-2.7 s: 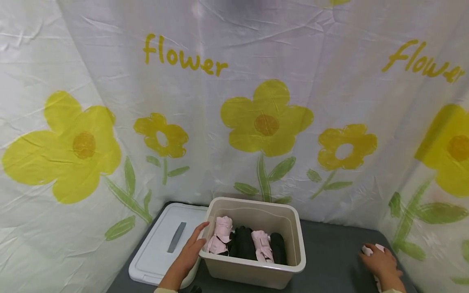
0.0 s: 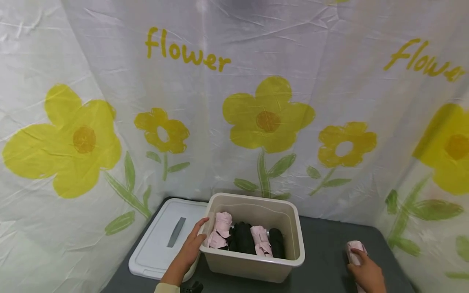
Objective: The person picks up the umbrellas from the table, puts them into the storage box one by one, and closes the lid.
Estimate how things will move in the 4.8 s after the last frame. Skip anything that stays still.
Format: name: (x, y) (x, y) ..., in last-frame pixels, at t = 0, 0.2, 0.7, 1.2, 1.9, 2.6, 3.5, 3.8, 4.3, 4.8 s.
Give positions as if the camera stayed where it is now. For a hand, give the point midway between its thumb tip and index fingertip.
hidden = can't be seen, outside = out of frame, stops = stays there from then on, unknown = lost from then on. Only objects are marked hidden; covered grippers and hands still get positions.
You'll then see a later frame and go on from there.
pink folded umbrella: (361, 265) (354, 264) (343, 255) (333, 243) (319, 232) (299, 220) (279, 218) (275, 218) (266, 216) (261, 216)
right hand: (345, 257) (340, 252) (332, 244) (324, 234) (311, 223) (291, 214) (268, 212) (264, 212) (255, 211) (249, 212)

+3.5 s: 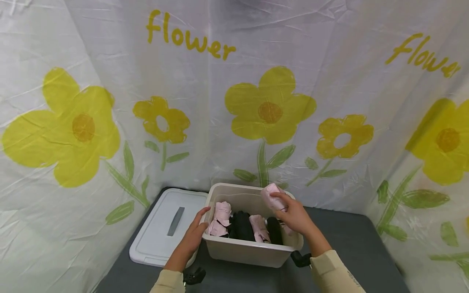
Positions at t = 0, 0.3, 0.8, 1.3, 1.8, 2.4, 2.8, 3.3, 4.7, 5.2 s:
pink folded umbrella: (279, 208) (275, 207) (266, 206) (261, 206) (257, 210) (255, 212) (254, 217) stops
left hand: (205, 214) (205, 214) (205, 214) (205, 214) (205, 214) (205, 214) (205, 214) (205, 214) (175, 216) (172, 221)
right hand: (269, 202) (264, 202) (256, 201) (250, 202) (248, 208) (246, 206) (244, 203) (251, 208) (270, 245) (274, 249)

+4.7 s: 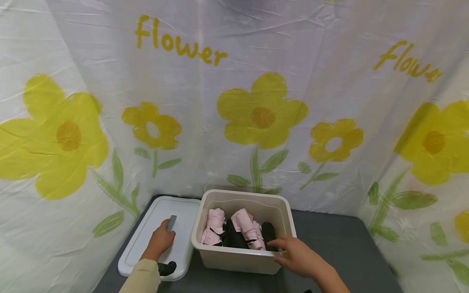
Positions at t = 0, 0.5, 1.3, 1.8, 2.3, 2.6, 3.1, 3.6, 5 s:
white box lid with grey handle: (167, 232) (167, 231) (162, 228) (154, 224) (159, 215) (167, 213) (180, 213) (191, 211) (226, 211)
left hand: (167, 224) (164, 230) (158, 228) (150, 221) (153, 214) (160, 211) (174, 210) (185, 208) (221, 208)
right hand: (265, 252) (269, 255) (273, 256) (272, 251) (273, 250) (274, 251) (278, 249) (279, 250) (280, 241)

